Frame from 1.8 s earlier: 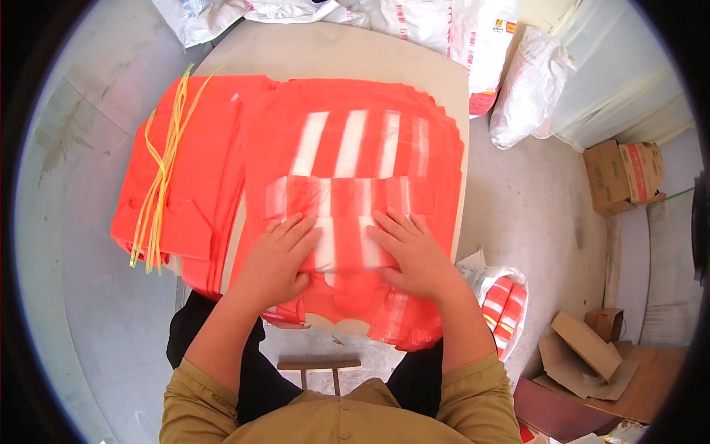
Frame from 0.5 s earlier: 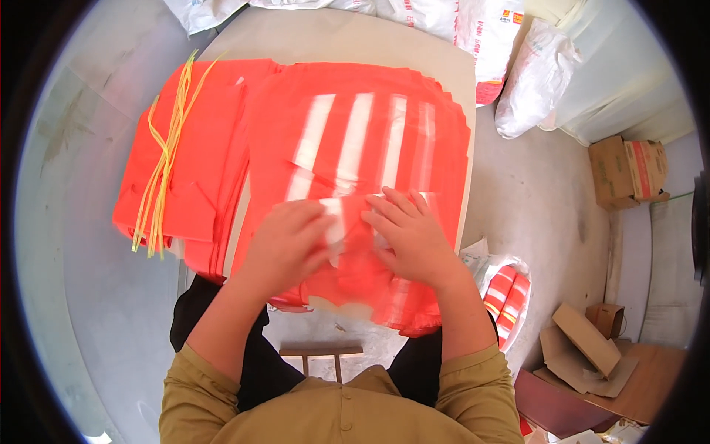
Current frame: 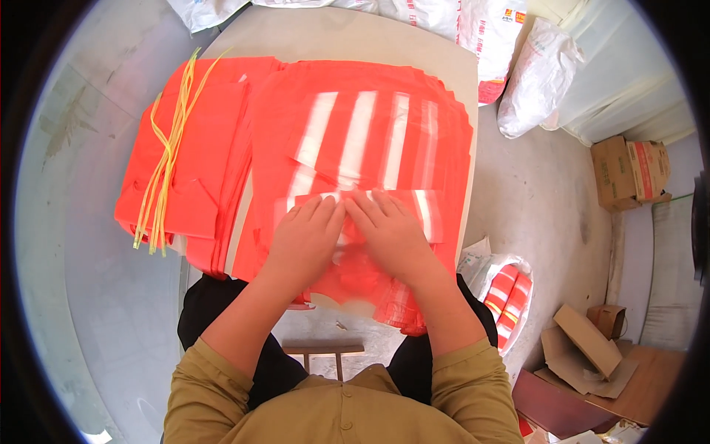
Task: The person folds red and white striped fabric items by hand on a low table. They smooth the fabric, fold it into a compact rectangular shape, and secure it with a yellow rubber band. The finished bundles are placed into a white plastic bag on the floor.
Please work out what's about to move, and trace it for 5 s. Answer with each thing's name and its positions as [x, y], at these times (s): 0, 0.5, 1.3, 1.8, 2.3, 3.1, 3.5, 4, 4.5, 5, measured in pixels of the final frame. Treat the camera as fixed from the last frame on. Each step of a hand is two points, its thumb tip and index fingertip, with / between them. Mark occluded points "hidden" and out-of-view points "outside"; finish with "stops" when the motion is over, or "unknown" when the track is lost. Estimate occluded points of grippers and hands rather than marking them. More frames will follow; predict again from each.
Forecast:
folded red and white striped bag bundle: [353, 219] [388, 194] [370, 211] [368, 214] [365, 210] [365, 212] [367, 213] [366, 211] [366, 215] [362, 226]
left hand: [330, 235]/[339, 206] [309, 239]/[316, 214] [360, 261]/[350, 203] [357, 277]/[375, 224] [350, 278]/[376, 234] [352, 282]/[371, 241] [352, 283]/[372, 247] [353, 282]/[370, 251] [354, 296]/[370, 259] [343, 325]/[361, 281]
right hand: [370, 228]/[352, 203] [452, 192]/[455, 170] [378, 210]/[393, 176] [391, 189]/[374, 173] [391, 185]/[370, 170] [413, 136]/[390, 137] [389, 158]/[391, 138] [334, 243]/[334, 202] [355, 180]/[372, 142] [354, 176]/[370, 141]

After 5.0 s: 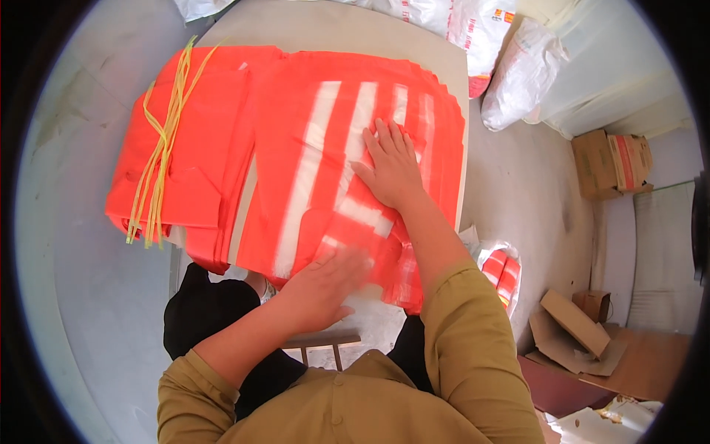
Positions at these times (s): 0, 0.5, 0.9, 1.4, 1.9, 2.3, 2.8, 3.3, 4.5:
folded red and white striped bag bundle: [365, 211] [367, 205] [370, 210] [374, 208] [372, 205] [374, 209] [385, 210] [399, 225] [401, 215]
left hand: [350, 311]/[366, 264] [353, 317]/[373, 271] [349, 285]/[352, 275] [337, 278]/[345, 267] [333, 251]/[340, 229] [344, 272]/[356, 242] [323, 239]/[322, 218] [195, 207]/[175, 205] [400, 215]/[397, 199]
right hand: [355, 164]/[370, 130] [338, 207]/[356, 168] [341, 205]/[358, 166] [346, 198]/[361, 165] [383, 221]/[407, 192] [378, 209]/[408, 178] [386, 216]/[419, 177] [408, 224]/[434, 190] [422, 213]/[434, 185]

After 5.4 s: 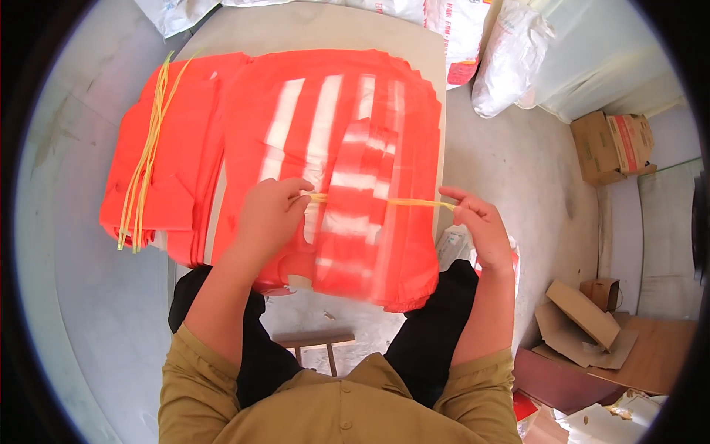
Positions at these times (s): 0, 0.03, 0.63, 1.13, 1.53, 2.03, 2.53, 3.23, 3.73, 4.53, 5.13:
yellow tie strip: [399, 202] [401, 203] [370, 193] [347, 183] [350, 193] [355, 192] [348, 192] [342, 199] [355, 192] stops
left hand: [301, 202]/[306, 192] [304, 199]/[311, 190] [350, 208]/[357, 199] [346, 186]/[347, 183] [352, 200]/[347, 196] [346, 193]/[336, 203] [338, 184]/[334, 192] [325, 193]/[313, 195] [357, 212]/[362, 207] [348, 196]/[344, 199] [348, 205]/[344, 201]
right hand: [452, 211]/[448, 221] [453, 207]/[447, 219] [416, 180]/[362, 168] [365, 206]/[365, 189] [370, 199]/[362, 186] [371, 202]/[363, 187] [364, 198]/[373, 201] [360, 193]/[358, 210] [353, 206]/[352, 201] [359, 209]/[360, 200] [362, 202]/[354, 188]

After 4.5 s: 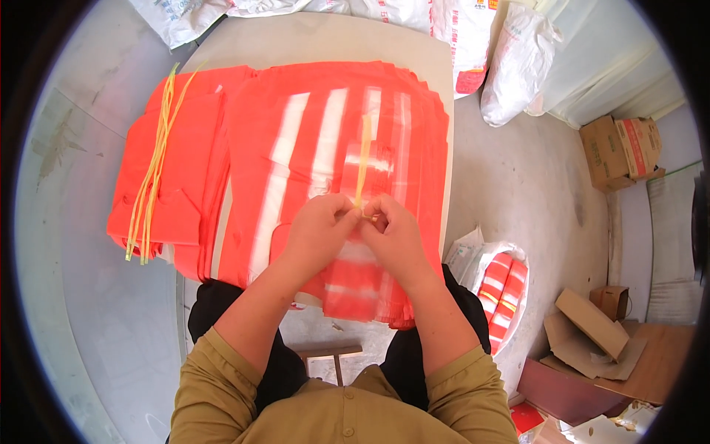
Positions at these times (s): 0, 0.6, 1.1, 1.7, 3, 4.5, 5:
folded red and white striped bag bundle: [362, 225] [362, 225] [362, 225] [363, 230] [397, 230] [408, 229] [412, 229]
yellow tie strip: [359, 202] [359, 205] [357, 215] [362, 220] [405, 211] [403, 206] [403, 206]
left hand: [354, 213]/[350, 216] [354, 222]/[350, 218] [350, 216]/[348, 216] [334, 214]/[332, 200] [376, 266]/[373, 238] [374, 273]/[365, 234] [379, 291]/[357, 236]
right hand: [365, 226]/[366, 217] [368, 219]/[361, 205] [369, 224]/[366, 214] [400, 226]/[399, 200] [428, 218]/[431, 204] [430, 199]/[439, 186] [428, 193]/[439, 176]

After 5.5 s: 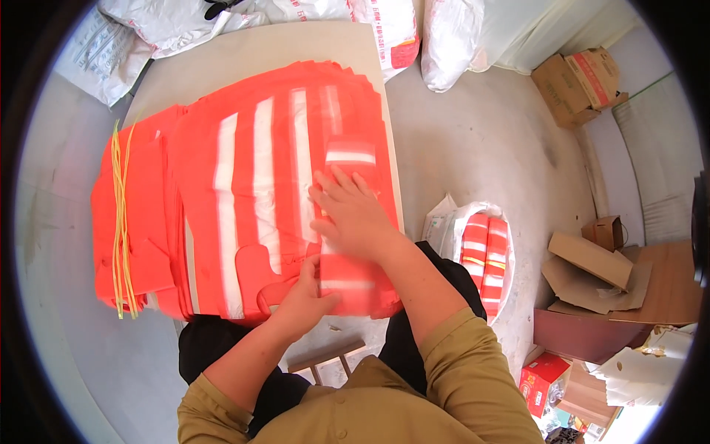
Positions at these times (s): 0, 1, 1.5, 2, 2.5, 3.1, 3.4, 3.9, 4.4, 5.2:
folded red and white striped bag bundle: [351, 224] [544, 205] [531, 260] [497, 265] [498, 264] [492, 253] stops
yellow tie strip: [398, 183] [517, 153] [524, 254] [492, 256] [490, 259] stops
flat stack of red and white striped bags: [281, 191] [281, 191] [281, 191] [281, 191] [281, 191] [281, 191] [281, 191] [281, 189] [275, 180] [277, 174]
left hand: [340, 295]/[326, 257] [308, 249]/[310, 205] [293, 242]/[290, 204] [288, 238]/[285, 203] [290, 239]/[287, 204] [301, 238]/[295, 203] [263, 235]/[255, 204] [273, 259]/[277, 236] [268, 237]/[265, 225] [218, 211]/[210, 202]
right hand: [317, 220]/[317, 185] [508, 199]/[525, 152] [523, 272]/[535, 248] [496, 277]/[501, 265] [474, 272]/[489, 257] [486, 243]/[500, 219] [388, 233]/[375, 195] [322, 248]/[300, 232] [296, 238]/[287, 218] [315, 192]/[307, 183]

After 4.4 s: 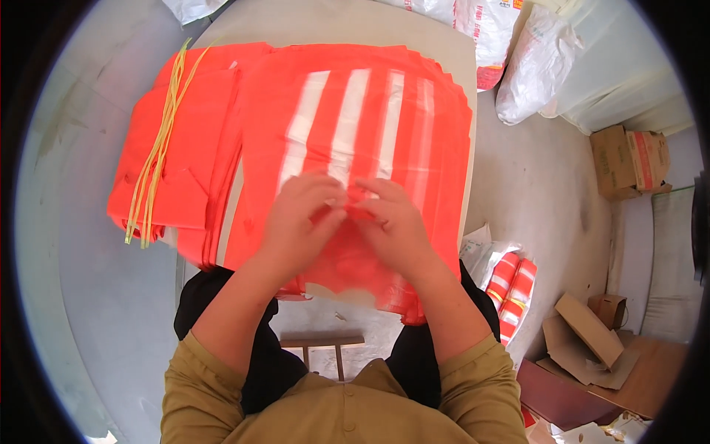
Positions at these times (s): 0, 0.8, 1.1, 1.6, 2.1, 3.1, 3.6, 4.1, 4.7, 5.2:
flat stack of red and white striped bags: [355, 155] [357, 150] [356, 152] [356, 137] [357, 145] [358, 165] [376, 171] [422, 212] [382, 195] [389, 202]
left hand: [332, 211]/[333, 198] [285, 166]/[272, 153] [270, 163]/[278, 152] [272, 169]/[277, 147] [304, 200]/[286, 158] [345, 224]/[355, 195] [329, 210]/[334, 198] [327, 263]/[333, 246] [346, 258]/[360, 260] [372, 267]/[373, 274]
right hand: [358, 221]/[355, 198] [396, 183]/[388, 170] [395, 183]/[389, 171] [416, 170]/[403, 164] [416, 166]/[403, 166] [367, 226]/[362, 210] [442, 196]/[450, 165] [514, 210]/[509, 190] [431, 108]/[418, 73] [469, 204]/[495, 182]

